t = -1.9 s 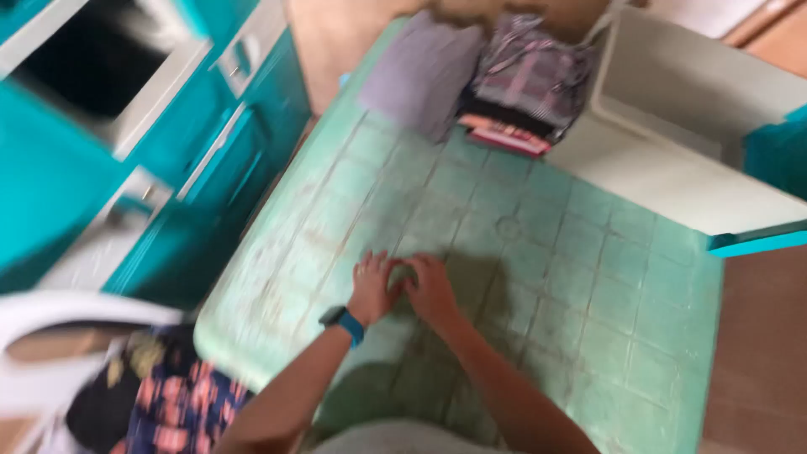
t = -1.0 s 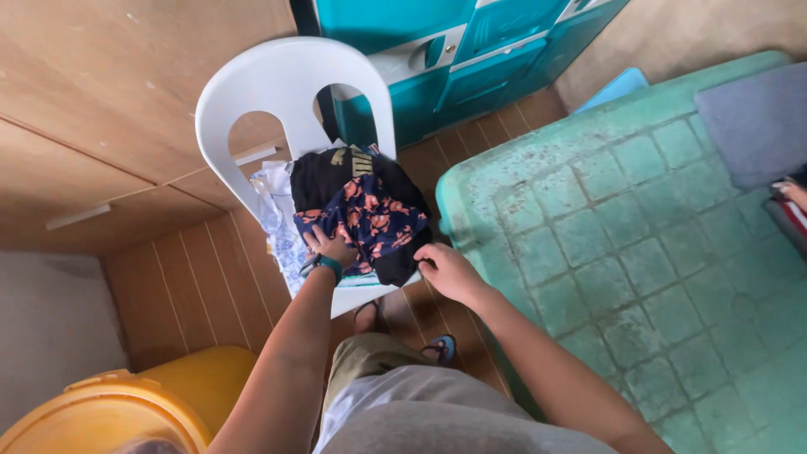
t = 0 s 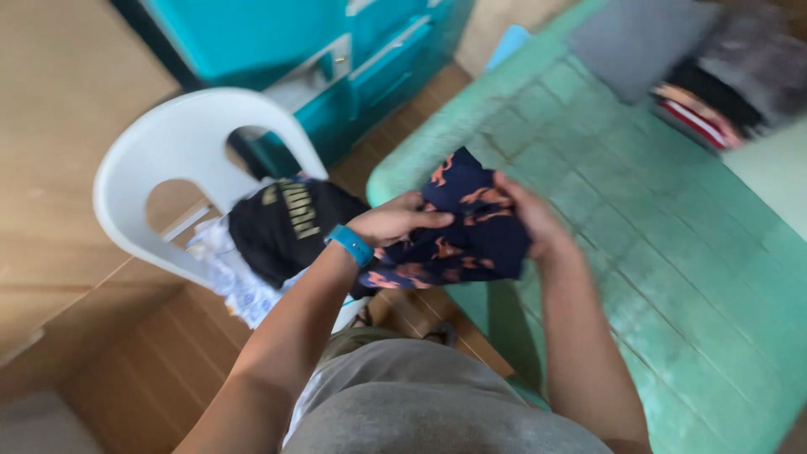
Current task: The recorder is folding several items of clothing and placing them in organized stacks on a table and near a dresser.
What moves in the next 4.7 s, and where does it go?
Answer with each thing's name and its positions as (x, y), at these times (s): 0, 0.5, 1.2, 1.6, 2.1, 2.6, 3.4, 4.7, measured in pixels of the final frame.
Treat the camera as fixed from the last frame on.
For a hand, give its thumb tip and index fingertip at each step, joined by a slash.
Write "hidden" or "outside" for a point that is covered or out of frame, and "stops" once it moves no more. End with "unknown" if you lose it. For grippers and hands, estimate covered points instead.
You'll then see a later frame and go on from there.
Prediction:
navy crab-print shirt: (464, 230) (594, 210) (585, 231) (585, 243) (672, 231) (792, 177) (659, 223) (630, 262)
left hand: (450, 222)/(457, 207) (470, 185)/(451, 181) (426, 145)/(417, 137) (497, 172)/(497, 145) (560, 177)/(579, 136) (658, 66)/(676, 50) (501, 265)/(488, 255) (539, 203)/(535, 162)
right hand: (498, 176)/(476, 194) (639, 249)/(648, 238) (612, 311)/(608, 312) (629, 300)/(629, 297) (662, 291)/(691, 288) outside (627, 225)/(641, 194) (658, 336)/(655, 339)

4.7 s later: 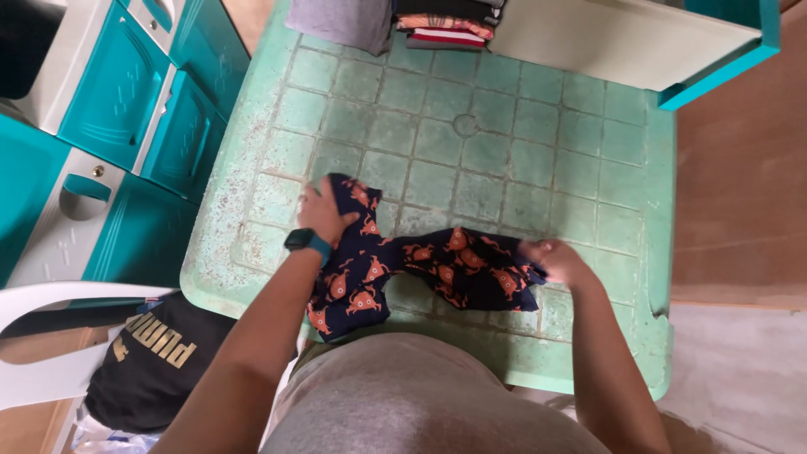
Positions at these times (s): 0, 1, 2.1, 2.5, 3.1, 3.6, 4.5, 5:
navy crab-print shirt: (410, 259) (437, 183) (453, 221) (447, 191) (441, 181) (454, 207) (472, 213) (474, 211)
left hand: (355, 214)/(323, 182) (335, 196)/(329, 165) (343, 104)/(352, 105) (355, 234)/(319, 215) (382, 252)/(369, 235) (325, 246)/(333, 239) (379, 194)/(363, 186) (380, 174)/(399, 160)
right hand: (529, 247)/(532, 249) (557, 247)/(559, 252) (606, 165)/(607, 152) (548, 243)/(583, 219) (521, 257)/(517, 233) (573, 302)/(569, 292) (578, 274)/(588, 281) (577, 286)/(598, 282)

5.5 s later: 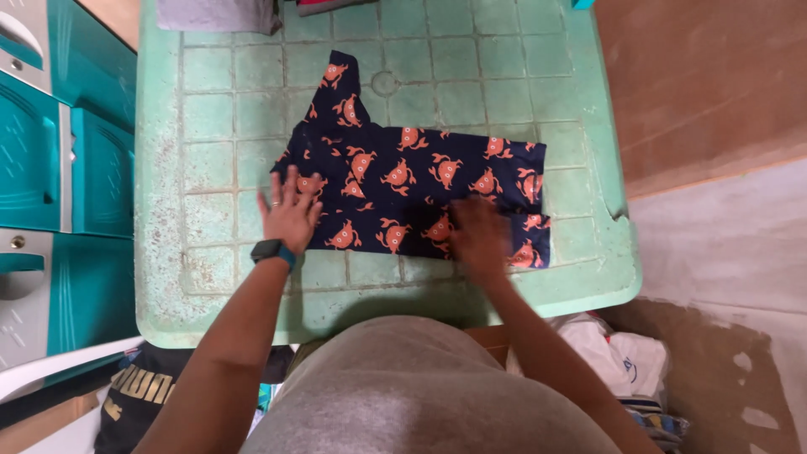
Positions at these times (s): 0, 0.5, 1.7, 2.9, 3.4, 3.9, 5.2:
navy crab-print shirt: (410, 189) (416, 192) (399, 203) (409, 227) (408, 228) (411, 226) (414, 222)
left hand: (320, 203)/(315, 174) (339, 199)/(320, 170) (318, 123)/(302, 105) (344, 200)/(354, 197) (329, 210)/(325, 190) (334, 209)/(332, 191) (382, 234)/(371, 195)
right hand: (451, 232)/(459, 201) (341, 178)/(352, 161) (480, 156)/(480, 150) (366, 190)/(379, 158) (384, 191)/(390, 200) (375, 204)/(380, 194) (523, 227)/(556, 219)

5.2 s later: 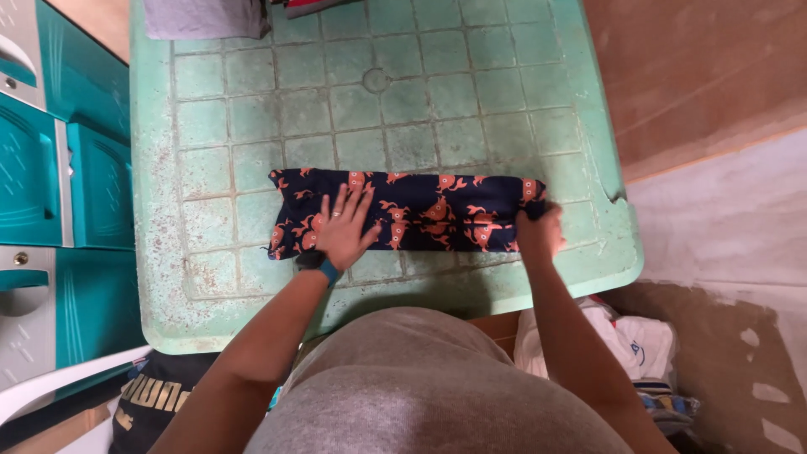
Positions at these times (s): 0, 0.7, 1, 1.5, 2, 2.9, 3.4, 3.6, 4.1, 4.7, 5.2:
navy crab-print shirt: (410, 212) (368, 211) (362, 212) (328, 209) (313, 203) (336, 219) (288, 160) (237, 46) outside outside outside
left hand: (378, 225)/(365, 186) (397, 230)/(399, 197) (389, 205)/(386, 199) (291, 203)/(296, 191) (287, 189)/(295, 208) (295, 193)/(289, 211) (254, 144)/(253, 126) (200, 29)/(197, 5) outside (234, 145)/(234, 139) (241, 331)/(237, 325)
right hand: (520, 212)/(553, 202) (422, 231)/(431, 200) (435, 211)/(442, 205) (392, 203)/(395, 194) (317, 210)/(327, 191) (370, 203)/(381, 192) (292, 152)/(290, 144) (243, 34)/(224, 45) outside (265, 154)/(263, 154) (244, 292)/(237, 293)

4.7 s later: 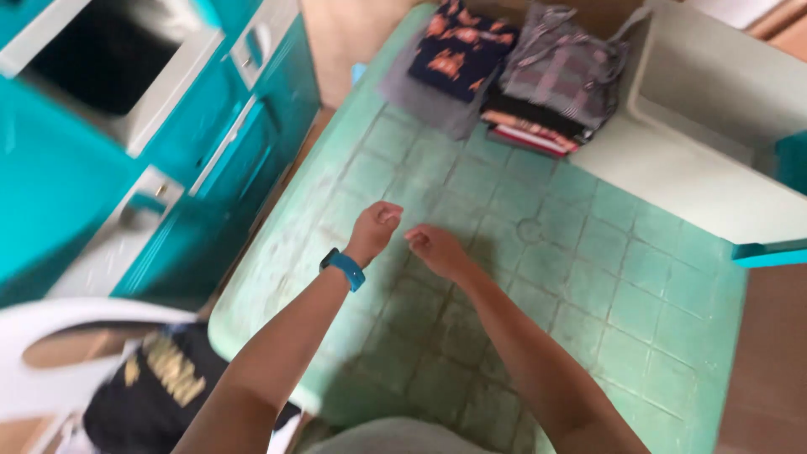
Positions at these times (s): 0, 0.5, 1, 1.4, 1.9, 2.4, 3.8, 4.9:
black Puma sweatshirt: (158, 385) (158, 385) (158, 385) (112, 357) (77, 376) (148, 389) (443, 295) (493, 279)
left hand: (398, 219)/(401, 212) (273, 353)/(273, 344) (218, 415)/(216, 385) (144, 403)/(142, 377) (141, 363)/(148, 362) (162, 355)/(175, 352) (368, 201)/(366, 204) (438, 271)/(445, 211)
right hand: (413, 242)/(409, 237) (305, 332)/(299, 326) (246, 367)/(244, 364) (205, 313)/(228, 276) (151, 386)/(154, 373) (223, 341)/(227, 339) (541, 305)/(558, 286) (500, 324)/(518, 330)

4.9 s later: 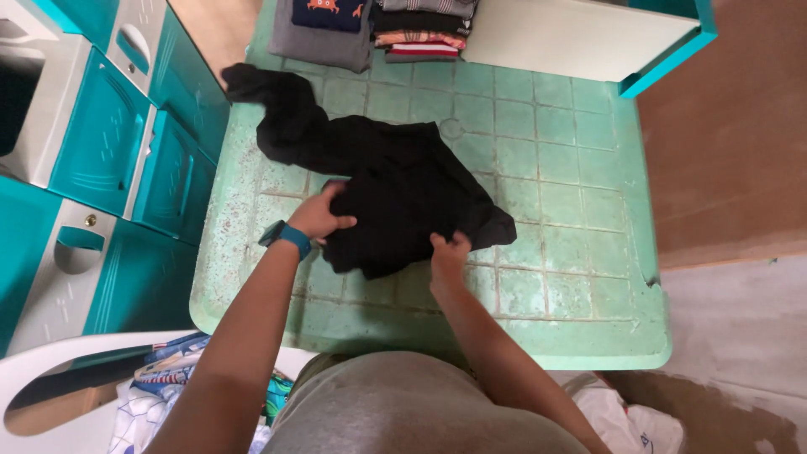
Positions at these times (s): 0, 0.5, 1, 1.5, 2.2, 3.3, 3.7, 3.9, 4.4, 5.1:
black Puma sweatshirt: (391, 189) (435, 200) (451, 200) (443, 197) (435, 165) (421, 221) (430, 231) (430, 217) (399, 216) (406, 173)
left hand: (357, 219)/(334, 166) (445, 270)/(452, 278) (354, 179)/(349, 164) (388, 188)/(360, 148) (287, 176)/(269, 170) (278, 215)/(276, 201) (368, 127)/(351, 141) (382, 99)/(381, 101) (347, 143)/(324, 161) (322, 72)/(297, 43)
right hand: (434, 234)/(453, 231) (561, 173)/(553, 168) (583, 210)/(589, 204) (512, 241)/(542, 253) (591, 216)/(600, 234) (529, 171)/(563, 143) (560, 169)/(568, 162) (565, 163)/(569, 149) (524, 196)/(527, 184) (529, 125)/(550, 104)

